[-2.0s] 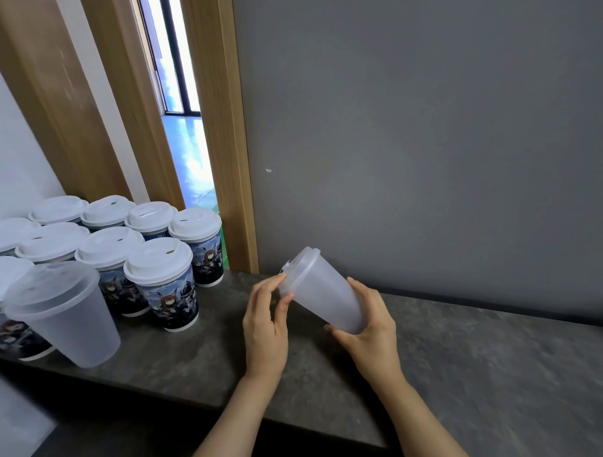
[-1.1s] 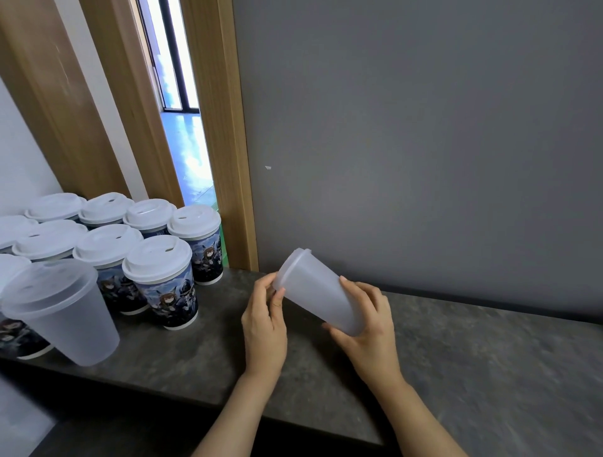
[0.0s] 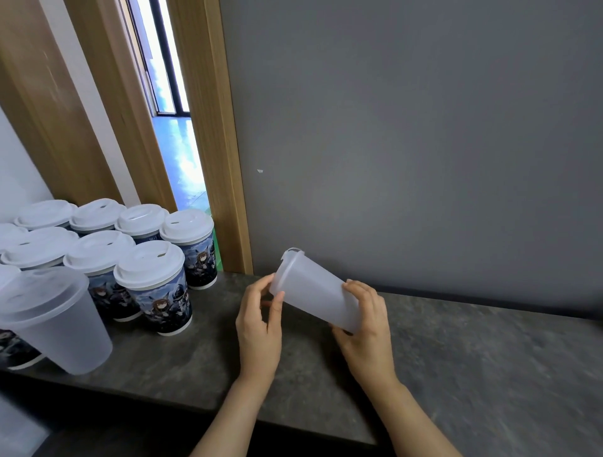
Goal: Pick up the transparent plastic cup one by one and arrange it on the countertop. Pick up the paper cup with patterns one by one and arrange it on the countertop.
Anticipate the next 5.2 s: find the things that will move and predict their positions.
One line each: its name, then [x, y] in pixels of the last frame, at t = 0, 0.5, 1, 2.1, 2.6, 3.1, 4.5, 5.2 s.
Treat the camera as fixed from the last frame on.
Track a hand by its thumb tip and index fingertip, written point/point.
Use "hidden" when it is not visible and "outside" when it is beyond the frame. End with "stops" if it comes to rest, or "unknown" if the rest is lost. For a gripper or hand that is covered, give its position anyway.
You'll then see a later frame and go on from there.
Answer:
translucent plastic cup with lid: [316, 291] [332, 293] [529, 314] [596, 291] [597, 291] [602, 297] stops
patterned paper cup with white lid: [158, 288] [158, 288] hidden hidden hidden hidden [264, 279] [339, 290]
left hand: [281, 293]/[277, 277] [299, 296]/[301, 273] [530, 321]/[545, 297] outside outside [510, 326]/[513, 310] [282, 315]/[244, 289] [329, 317]/[314, 276]
right hand: [335, 325]/[345, 284] [328, 327]/[349, 290] [508, 348]/[537, 320] [592, 321]/outside [595, 318]/outside outside [346, 304]/[346, 299] [373, 292]/[370, 274]

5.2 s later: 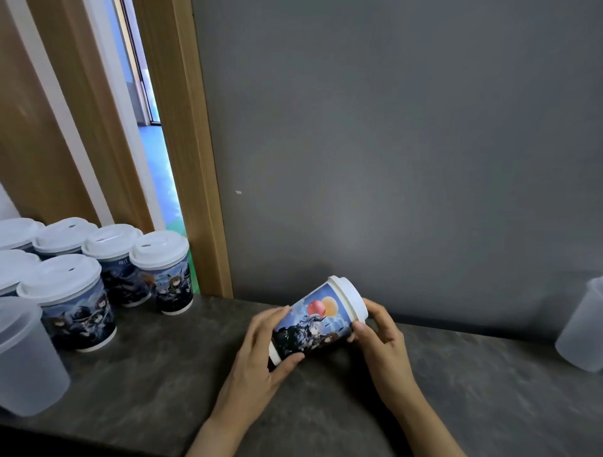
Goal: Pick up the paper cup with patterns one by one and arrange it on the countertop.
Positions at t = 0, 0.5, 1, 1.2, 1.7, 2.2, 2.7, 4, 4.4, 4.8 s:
patterned paper cup with white lid: [316, 322] [317, 322] [316, 323] [320, 328] [321, 329] [322, 327] [324, 329] [327, 337] [323, 331] [324, 333]
left hand: [304, 351]/[290, 306] [294, 356]/[289, 322] [307, 362]/[290, 320] [309, 367]/[294, 326] [310, 373]/[297, 324] [307, 366]/[297, 319] [302, 356]/[298, 318] [310, 366]/[304, 334] [312, 372]/[296, 332] [314, 373]/[298, 325]

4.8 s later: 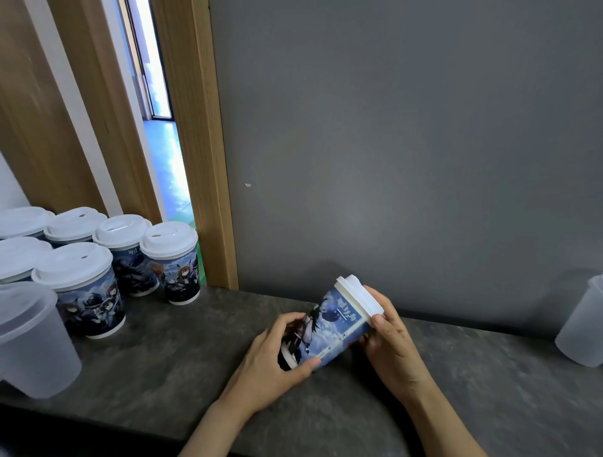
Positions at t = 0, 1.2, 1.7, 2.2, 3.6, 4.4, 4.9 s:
patterned paper cup with white lid: [331, 323] [335, 325] [333, 326] [333, 327] [337, 320] [530, 361] outside
left hand: [321, 362]/[306, 316] [308, 346]/[304, 308] [321, 359]/[303, 315] [322, 368]/[306, 317] [318, 355]/[302, 309] [484, 399]/[485, 362] outside
right hand: [366, 314]/[353, 291] [366, 323]/[352, 293] [359, 325]/[350, 289] [361, 327]/[351, 290] [354, 317]/[362, 282] [507, 367]/[545, 324] outside

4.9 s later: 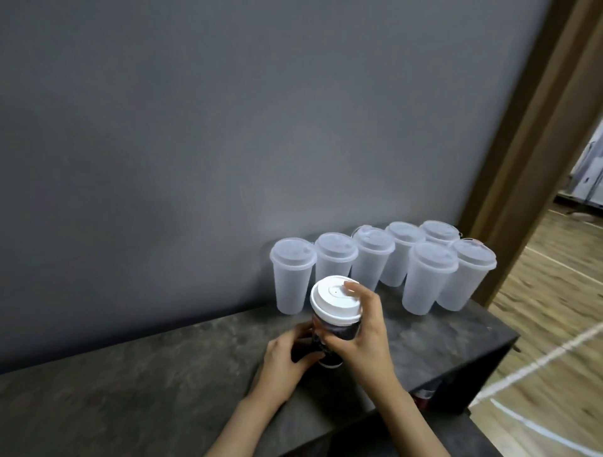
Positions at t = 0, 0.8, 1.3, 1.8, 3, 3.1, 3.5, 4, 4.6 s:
patterned paper cup with white lid: [335, 320] [397, 289] [396, 287] [399, 288] hidden hidden hidden hidden hidden
left hand: [322, 357]/[322, 330] [311, 336]/[311, 331] [310, 336]/[311, 332] [275, 346]/[289, 337] outside outside outside outside outside
right hand: [318, 334]/[343, 287] [375, 318]/[403, 301] [373, 319]/[402, 302] [360, 348]/[359, 335] outside outside outside outside outside

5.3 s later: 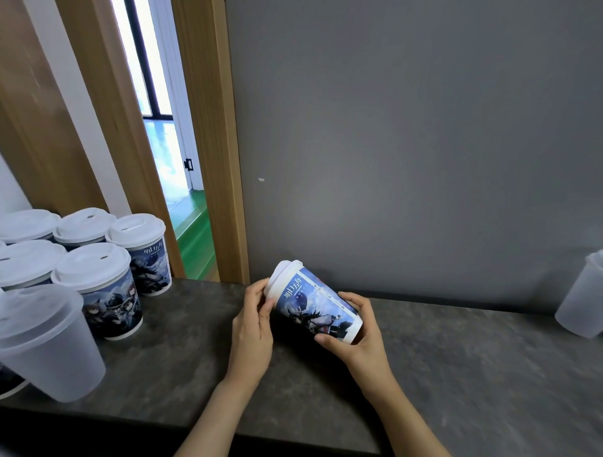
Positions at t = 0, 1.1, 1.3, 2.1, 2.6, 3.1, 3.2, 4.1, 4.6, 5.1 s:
left hand: [267, 299]/[273, 285] [272, 301]/[275, 276] [278, 302]/[278, 282] [278, 304]/[274, 281] [273, 302]/[273, 274] [263, 300]/[268, 277] [267, 299]/[269, 276] [270, 303]/[271, 276] [269, 301]/[272, 279] [264, 301]/[265, 276]
right hand: [316, 340]/[337, 298] [311, 342]/[333, 297] [315, 349]/[335, 298] [309, 349]/[329, 300] [305, 343]/[327, 301] [308, 334]/[325, 296] [305, 340]/[326, 298] [306, 341]/[324, 300] [307, 339]/[326, 301] [309, 335]/[325, 297]

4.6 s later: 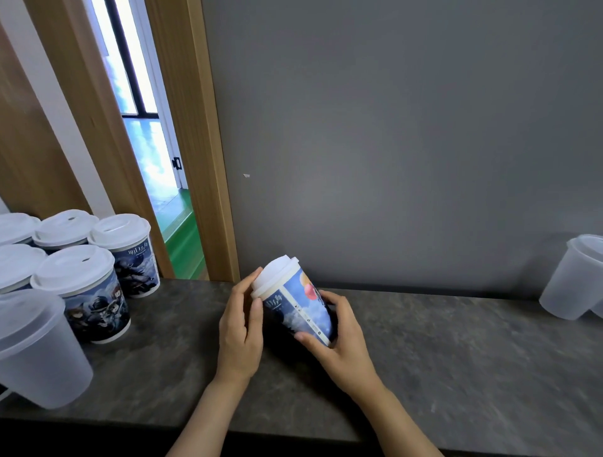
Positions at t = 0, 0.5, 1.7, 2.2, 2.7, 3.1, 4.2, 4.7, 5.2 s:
patterned paper cup with white lid: [295, 302] [293, 302] [297, 301] [306, 307] [309, 308] [303, 316] [294, 306] [367, 305] [542, 322]
left hand: [258, 297]/[260, 275] [253, 298]/[253, 272] [263, 298]/[258, 271] [271, 303]/[264, 270] [277, 311]/[275, 273] [264, 304]/[261, 275] [255, 299]/[256, 276] [356, 291]/[363, 272] [538, 320]/[564, 299]
right hand: [297, 333]/[315, 295] [298, 329]/[314, 291] [296, 335]/[319, 294] [317, 325]/[325, 298] [304, 337]/[318, 291] [312, 326]/[315, 295] [290, 348]/[314, 303] [348, 343]/[371, 319] [504, 353]/[527, 329]

